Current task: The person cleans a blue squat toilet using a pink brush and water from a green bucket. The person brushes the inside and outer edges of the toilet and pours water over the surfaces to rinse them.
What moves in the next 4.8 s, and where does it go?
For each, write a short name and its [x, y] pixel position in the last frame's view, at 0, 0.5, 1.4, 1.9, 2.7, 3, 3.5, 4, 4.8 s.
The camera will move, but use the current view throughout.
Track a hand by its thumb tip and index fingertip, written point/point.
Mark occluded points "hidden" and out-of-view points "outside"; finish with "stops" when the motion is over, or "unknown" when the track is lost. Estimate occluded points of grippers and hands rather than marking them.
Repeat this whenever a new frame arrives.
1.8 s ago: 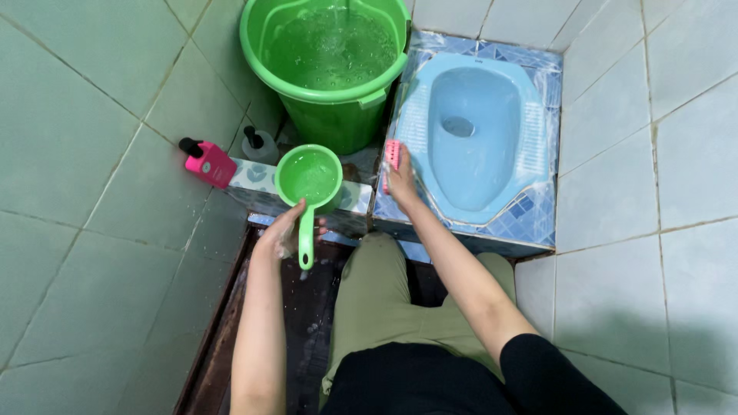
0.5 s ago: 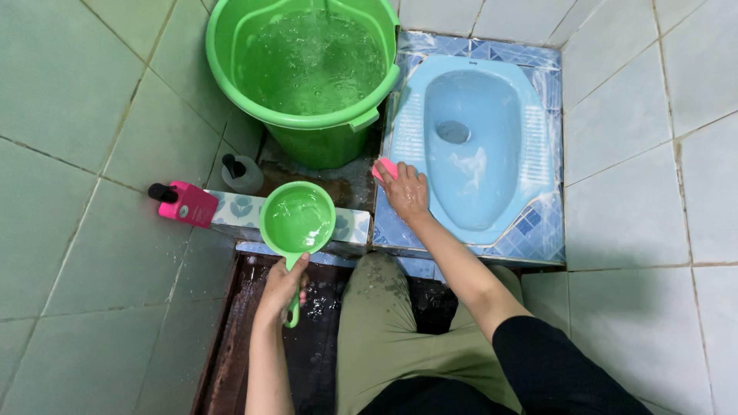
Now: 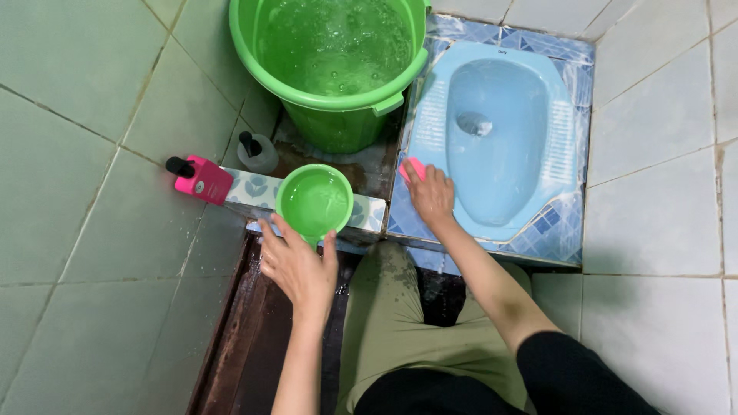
pink scrub brush: [413, 172] [398, 174] [458, 231] [433, 199] [398, 205] [396, 210] [391, 224] [412, 223] [536, 255]
left hand: [330, 234]/[272, 215] [379, 211]/[381, 186] [379, 205]/[377, 190] [376, 209]/[378, 193] [380, 220]/[374, 189] [374, 222]/[371, 194] [368, 222]/[368, 196] [378, 219]/[377, 195] [422, 225]/[412, 203]
right hand: [409, 182]/[406, 159] [397, 186]/[392, 164] [447, 240]/[452, 214] [426, 213]/[430, 188] [390, 219]/[396, 195] [386, 221]/[397, 197] [378, 238]/[395, 212] [403, 235]/[413, 211] [516, 256]/[537, 248]

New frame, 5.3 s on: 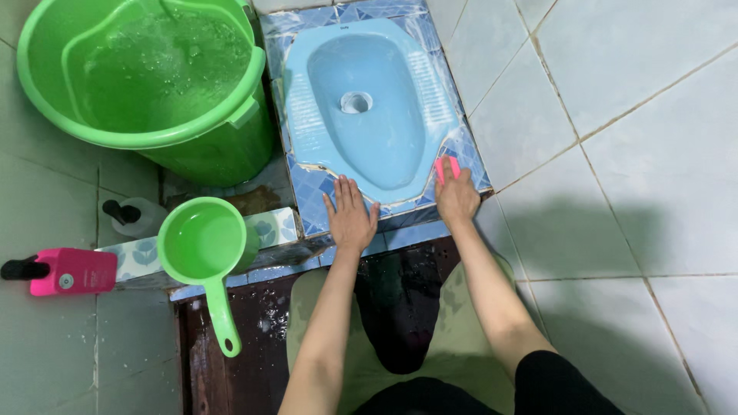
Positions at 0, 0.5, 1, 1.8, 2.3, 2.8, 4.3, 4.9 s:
pink scrub brush: [447, 171] [410, 171] [428, 170] [454, 126] [468, 129] [440, 172] [363, 149] [316, 174]
left hand: [374, 203]/[348, 179] [364, 192]/[343, 171] [389, 186]/[378, 163] [417, 187]/[404, 177] [417, 186]/[402, 178] [417, 184]/[403, 177] [348, 159]/[341, 147] [220, 253]/[229, 263]
right hand: [435, 183]/[445, 159] [404, 187]/[403, 161] [413, 184]/[429, 158] [448, 133]/[456, 111] [462, 140]/[468, 122] [441, 182]/[440, 160] [363, 161]/[358, 138] [320, 183]/[316, 159]

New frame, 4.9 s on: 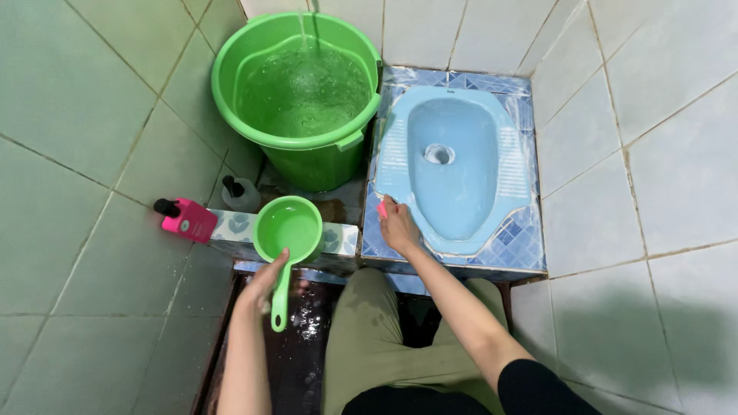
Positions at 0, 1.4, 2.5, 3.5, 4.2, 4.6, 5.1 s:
pink scrub brush: [383, 210] [392, 187] [380, 150] [403, 103] [382, 149] [395, 114] [403, 116]
green water dipper: [288, 233] [346, 204] [386, 205] stops
left hand: [286, 250]/[286, 259] [342, 237]/[334, 252] [373, 182]/[361, 169] [382, 190]/[374, 156] stops
right hand: [383, 219]/[387, 197] [391, 198]/[378, 180] [383, 162]/[374, 143] [396, 111]/[398, 94] [382, 163]/[373, 144] [395, 127]/[395, 113] [399, 130]/[393, 112]

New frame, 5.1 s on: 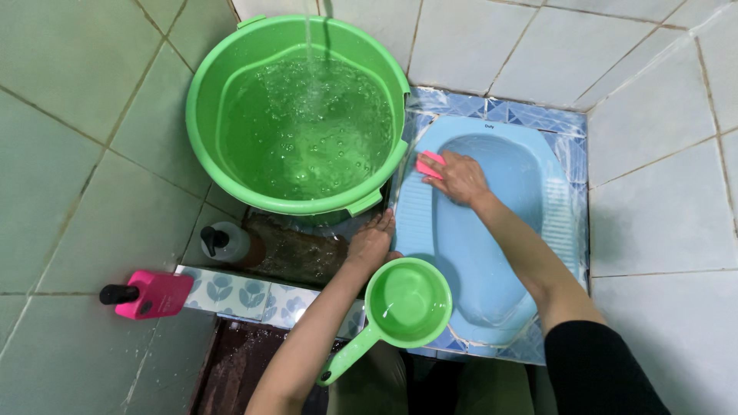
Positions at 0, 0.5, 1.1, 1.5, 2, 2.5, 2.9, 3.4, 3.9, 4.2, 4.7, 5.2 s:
pink scrub brush: [430, 165] [432, 167] [428, 170] [393, 219] [392, 226] [389, 240] [420, 145] [451, 111] [539, 118] [469, 120] [465, 150] [467, 151]
left hand: [398, 258]/[391, 215] [396, 256]/[390, 214] [396, 253]/[387, 216] [385, 249]/[383, 234] [362, 262]/[361, 247] [363, 259]/[363, 245] [400, 227]/[393, 191] [432, 223]/[412, 182] [429, 217]/[409, 177] stops
right hand: [424, 182]/[418, 158] [425, 186]/[421, 161] [425, 186]/[425, 164] [395, 235]/[386, 215] [397, 244]/[386, 225] [397, 256]/[376, 240] [414, 159]/[412, 144] [442, 120]/[448, 99] [527, 123]/[541, 103] [458, 125]/[473, 117] [462, 158]/[475, 143] [457, 162]/[476, 141]

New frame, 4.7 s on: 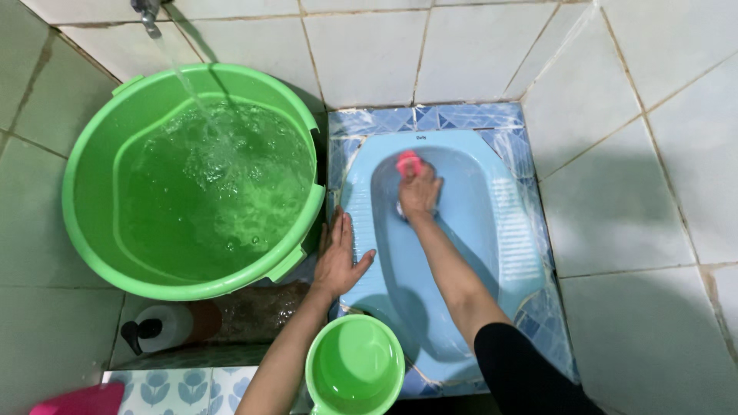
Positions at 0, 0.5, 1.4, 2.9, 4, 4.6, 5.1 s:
pink scrub brush: [409, 165] [412, 164] [435, 158] [348, 124] [446, 108] [504, 130] [532, 292]
left hand: [373, 254]/[343, 213] [374, 252]/[343, 213] [376, 253]/[345, 212] [358, 243]/[325, 209] [376, 218]/[355, 179] [364, 242]/[356, 217] [307, 305]/[319, 305]
right hand: [409, 172]/[416, 155] [406, 177]/[418, 152] [419, 168]/[444, 150] [352, 136]/[337, 116] [434, 119]/[439, 95] [492, 142]/[506, 117] [512, 299]/[539, 277]

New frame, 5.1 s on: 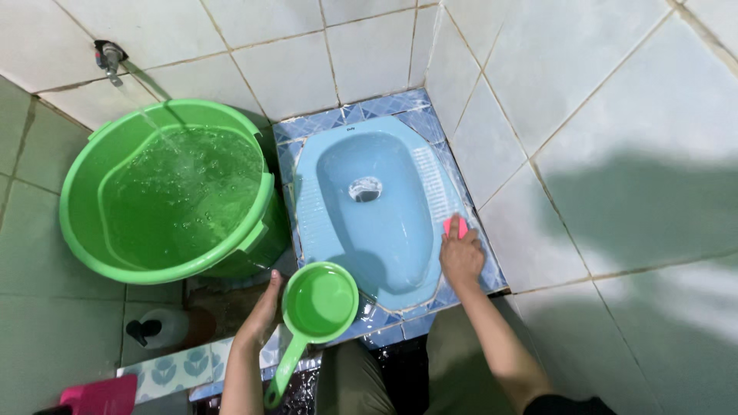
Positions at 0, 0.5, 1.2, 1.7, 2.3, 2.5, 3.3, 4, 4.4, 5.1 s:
pink scrub brush: [455, 228] [385, 264] [360, 258] [331, 260] [352, 240] [359, 234] [375, 243] [421, 245] [436, 249] [428, 176]
green water dipper: [319, 305] [324, 301] [310, 273] [287, 318] [329, 241] [261, 179] [204, 149] [384, 221] [334, 264] [312, 291]
left hand: [275, 272]/[289, 279] [325, 332]/[323, 330] [325, 268]/[323, 264] [345, 313]/[281, 309] [351, 316]/[345, 257] [288, 262]/[267, 209] [216, 175]/[218, 185] [390, 258]/[360, 229] [342, 307]/[335, 291] [306, 324]/[278, 310]
right hand: [442, 238]/[458, 215] [379, 252]/[383, 230] [351, 253]/[352, 236] [327, 260]/[318, 259] [337, 221]/[328, 217] [348, 227]/[354, 211] [371, 240]/[379, 222] [422, 224]/[419, 217] [432, 263]/[432, 238] [425, 187]/[426, 165]

